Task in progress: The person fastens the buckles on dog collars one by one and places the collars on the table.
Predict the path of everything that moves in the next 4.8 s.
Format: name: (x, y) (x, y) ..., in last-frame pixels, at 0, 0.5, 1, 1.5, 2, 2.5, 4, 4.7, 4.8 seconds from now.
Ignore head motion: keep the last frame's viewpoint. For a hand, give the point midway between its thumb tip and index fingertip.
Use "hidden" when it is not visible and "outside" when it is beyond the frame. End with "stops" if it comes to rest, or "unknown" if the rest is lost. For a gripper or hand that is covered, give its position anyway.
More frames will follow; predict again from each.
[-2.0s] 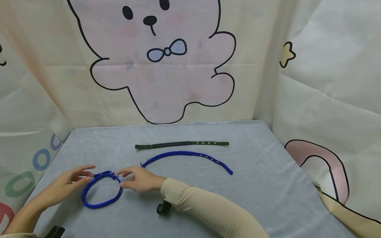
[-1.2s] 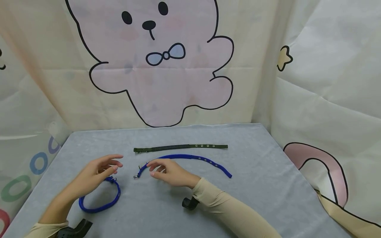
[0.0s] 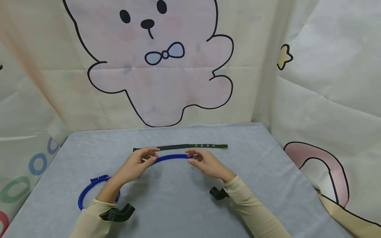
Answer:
blue dog collar: (180, 156) (180, 156) (180, 156) (181, 155) (180, 155) (180, 166) (174, 177) (172, 187) (172, 188)
left hand: (160, 154) (154, 154) (150, 164) (147, 170) (144, 166) (150, 166) (156, 151) (163, 156) (165, 157)
right hand: (188, 157) (202, 157) (219, 167) (224, 164) (220, 144) (219, 144) (200, 154) (190, 160) (189, 161)

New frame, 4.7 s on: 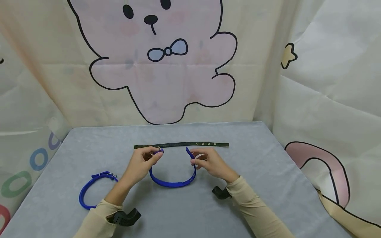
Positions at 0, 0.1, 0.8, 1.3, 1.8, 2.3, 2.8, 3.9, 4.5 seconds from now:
blue dog collar: (174, 185) (174, 185) (172, 187) (170, 194) (168, 188) stops
left hand: (165, 154) (167, 155) (175, 160) (176, 162) (179, 165) (181, 168) (181, 172) (178, 163) (178, 160)
right hand: (191, 158) (191, 159) (181, 166) (179, 166) (178, 165) (179, 165) (181, 162) stops

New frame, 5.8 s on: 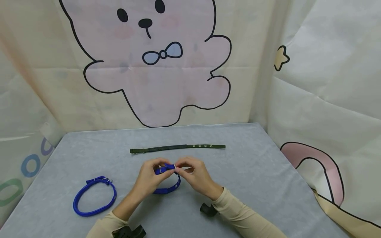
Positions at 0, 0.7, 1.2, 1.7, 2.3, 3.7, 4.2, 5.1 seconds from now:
right hand: (177, 168) (175, 168) (176, 169) (180, 162) (185, 156) (181, 159) (180, 161) (180, 162)

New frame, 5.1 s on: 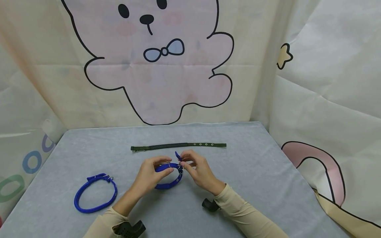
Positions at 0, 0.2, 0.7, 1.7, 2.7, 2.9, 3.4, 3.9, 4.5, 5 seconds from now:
blue dog collar: (164, 186) (164, 186) (164, 189) (164, 189) (166, 191) (165, 190) (169, 188) (170, 186) (162, 190) (148, 200)
left hand: (175, 166) (175, 166) (175, 166) (175, 165) (174, 160) (171, 157) (170, 157) (166, 158) (156, 162) (142, 172)
right hand: (181, 161) (182, 161) (180, 161) (179, 164) (176, 166) (176, 163) (181, 159) (182, 157) (175, 160) (161, 172)

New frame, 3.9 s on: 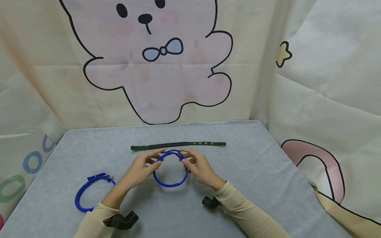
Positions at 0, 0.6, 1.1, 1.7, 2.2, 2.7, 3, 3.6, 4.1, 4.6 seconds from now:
blue dog collar: (170, 185) (161, 191) (146, 200) (137, 201) (132, 204) (131, 203) (131, 204) (132, 204) (132, 205) (135, 203)
left hand: (166, 157) (156, 161) (142, 171) (132, 173) (127, 177) (126, 177) (125, 178) (127, 177) (128, 173) (137, 162)
right hand: (181, 156) (174, 159) (161, 171) (152, 173) (147, 177) (145, 176) (145, 176) (145, 177) (147, 175) (159, 164)

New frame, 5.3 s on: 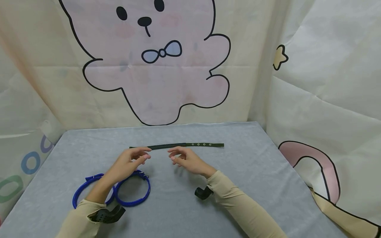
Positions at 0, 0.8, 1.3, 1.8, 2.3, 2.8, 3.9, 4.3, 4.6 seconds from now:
dark green dog collar: (177, 145) (177, 145) (177, 145) (177, 145) (176, 144) (176, 144) (176, 173) (174, 180) (174, 180)
left hand: (152, 153) (160, 145) (143, 140) (137, 146) (138, 146) (139, 145) (153, 147) (158, 152) (158, 151)
right hand: (171, 156) (186, 145) (204, 136) (218, 138) (216, 137) (212, 135) (202, 143) (193, 151) (193, 152)

